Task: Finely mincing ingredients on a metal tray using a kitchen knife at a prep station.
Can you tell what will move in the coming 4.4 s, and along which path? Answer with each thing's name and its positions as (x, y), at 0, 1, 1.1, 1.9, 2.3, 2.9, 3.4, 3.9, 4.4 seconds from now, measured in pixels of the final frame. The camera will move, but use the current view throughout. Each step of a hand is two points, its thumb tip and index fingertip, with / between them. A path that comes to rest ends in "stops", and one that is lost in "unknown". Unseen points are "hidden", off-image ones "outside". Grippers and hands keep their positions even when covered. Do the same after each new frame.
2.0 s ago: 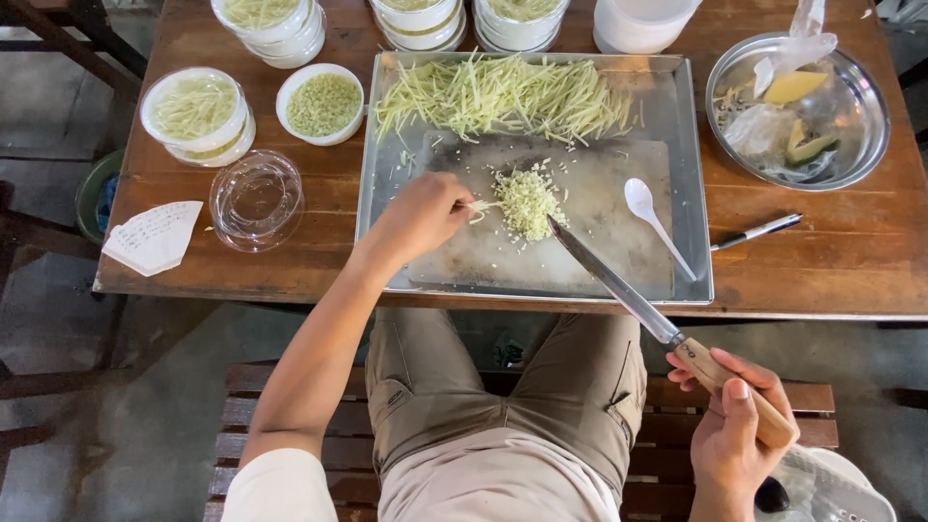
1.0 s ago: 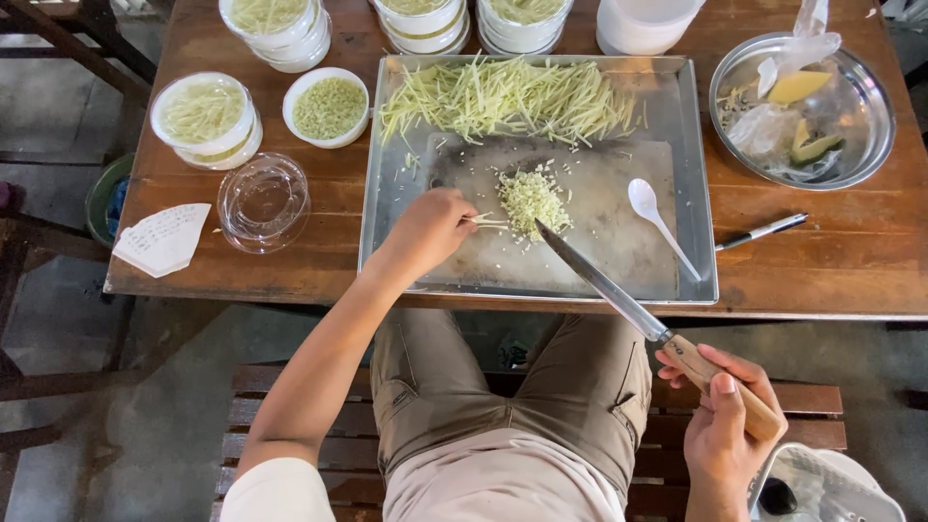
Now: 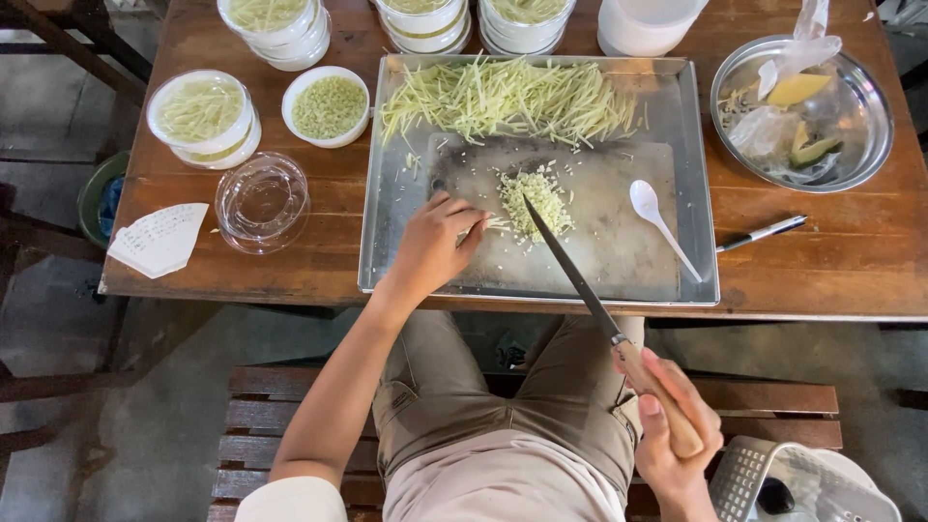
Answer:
kitchen knife with wooden handle: (612, 332) (574, 340) (572, 340) (567, 325) (564, 327) (551, 330) (559, 333) (561, 338) (549, 329)
left hand: (483, 223)/(485, 221) (469, 240)/(465, 211) (472, 239)/(470, 213) (485, 235)/(477, 204) (485, 229)/(485, 215) (484, 219)/(485, 223) stops
right hand: (646, 396)/(649, 354) (595, 389)/(591, 367) (592, 389)/(587, 367) (586, 376)/(582, 352) (585, 374)/(579, 350) (565, 380)/(561, 356) (576, 384)/(571, 361) (579, 386)/(569, 363) (566, 377)/(555, 355)

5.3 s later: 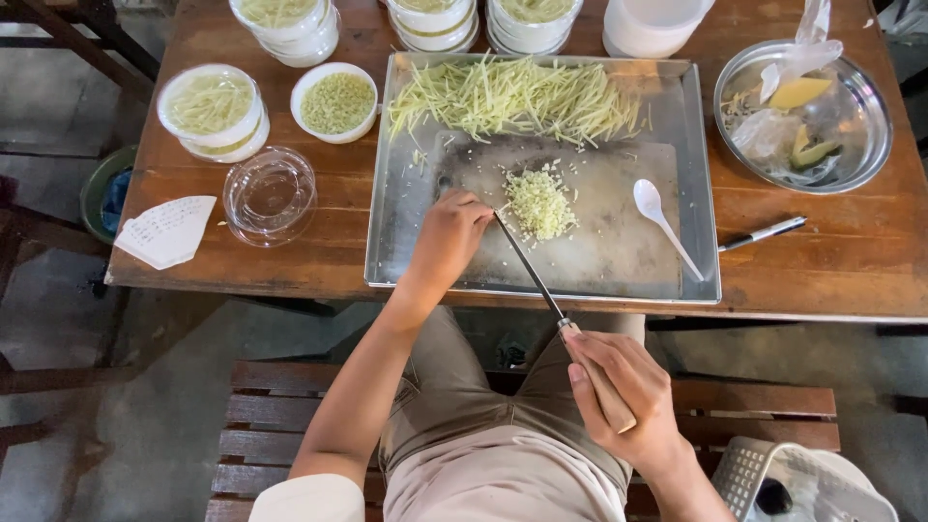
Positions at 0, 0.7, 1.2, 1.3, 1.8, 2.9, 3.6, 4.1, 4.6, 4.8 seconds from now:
right hand: (579, 366)/(570, 347) (598, 375)/(591, 354) (574, 368)/(568, 344) (579, 374)/(572, 348) (589, 367)/(581, 342) (585, 369)/(577, 341) (584, 380)/(576, 351) (582, 370)/(574, 344) (590, 378)/(580, 352) (591, 375)/(584, 348)

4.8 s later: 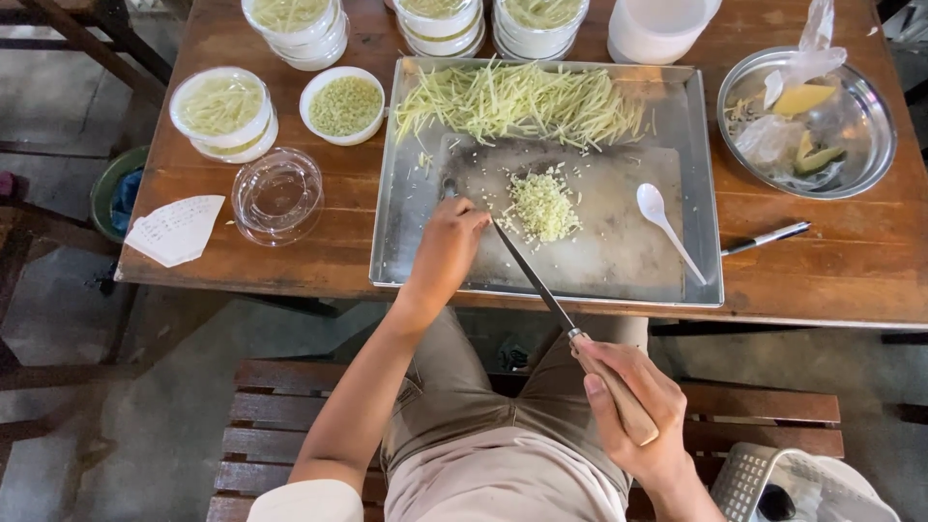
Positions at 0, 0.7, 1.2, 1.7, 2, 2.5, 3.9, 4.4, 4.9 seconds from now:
kitchen knife with wooden handle: (571, 329) (558, 321) (569, 327) (559, 314) (569, 331) (580, 324) (572, 322) (574, 316) (566, 315)
right hand: (594, 376)/(587, 349) (575, 368)/(568, 343) (590, 372)/(582, 346) (579, 358)/(569, 329) (587, 378)/(579, 349) (605, 369)/(595, 339) (596, 366)/(585, 338) (598, 357)/(588, 327) (591, 356)/(581, 329)

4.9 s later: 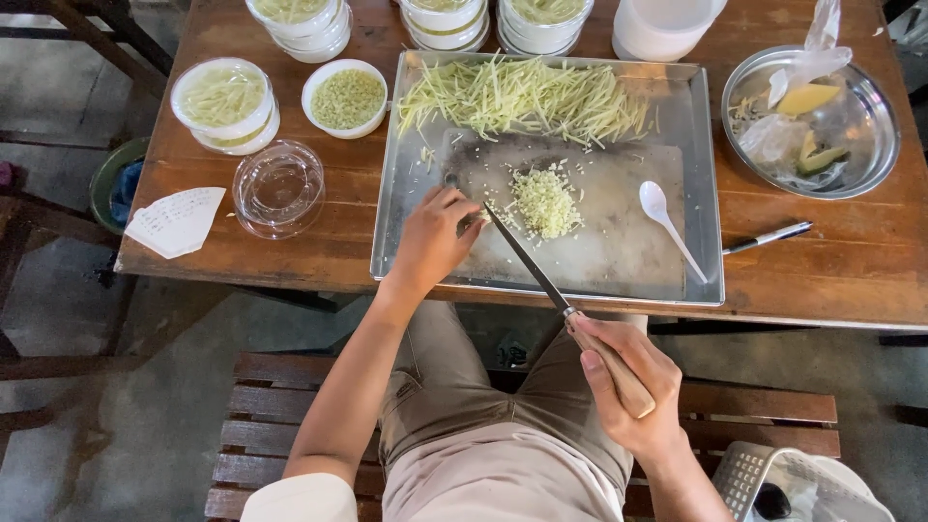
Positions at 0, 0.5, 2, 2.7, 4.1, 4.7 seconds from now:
kitchen knife with wooden handle: (567, 310) (551, 315) (559, 326) stops
right hand: (591, 351)/(582, 324) (565, 362)/(558, 337) (577, 372)/(569, 344) stops

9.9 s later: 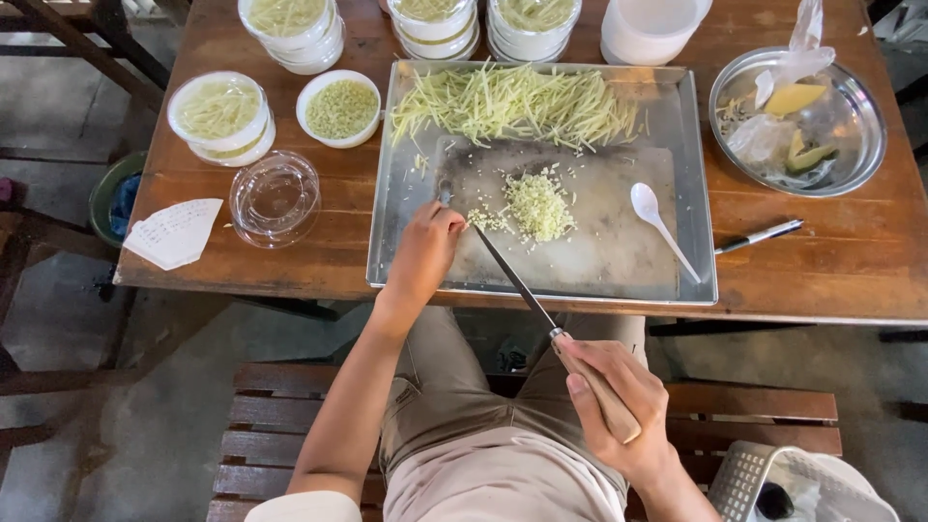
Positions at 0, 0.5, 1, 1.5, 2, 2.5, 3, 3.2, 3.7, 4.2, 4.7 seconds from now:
kitchen knife with wooden handle: (554, 331) (543, 321) (552, 323) (539, 326) (558, 319) (554, 312) (553, 323) (573, 323) (564, 316) (593, 287) (650, 309)
left hand: (461, 229)/(462, 233) (458, 227)/(461, 234) (461, 229)/(460, 231) (459, 227)/(457, 238) (473, 224)/(469, 226) (458, 210)/(450, 220) (456, 212)/(454, 216) (455, 213)/(456, 215) (456, 211)/(455, 213) (495, 237)/(508, 196) (500, 220)/(527, 173)
right hand: (574, 374)/(565, 348) (562, 367)/(554, 340) (575, 367)/(566, 340) (560, 365)/(550, 339) (582, 368)/(575, 339) (572, 358)/(571, 331) (572, 365)/(565, 341) (592, 367)/(584, 344) (586, 363)/(580, 339) (626, 329)/(610, 306) (701, 348)/(681, 326)

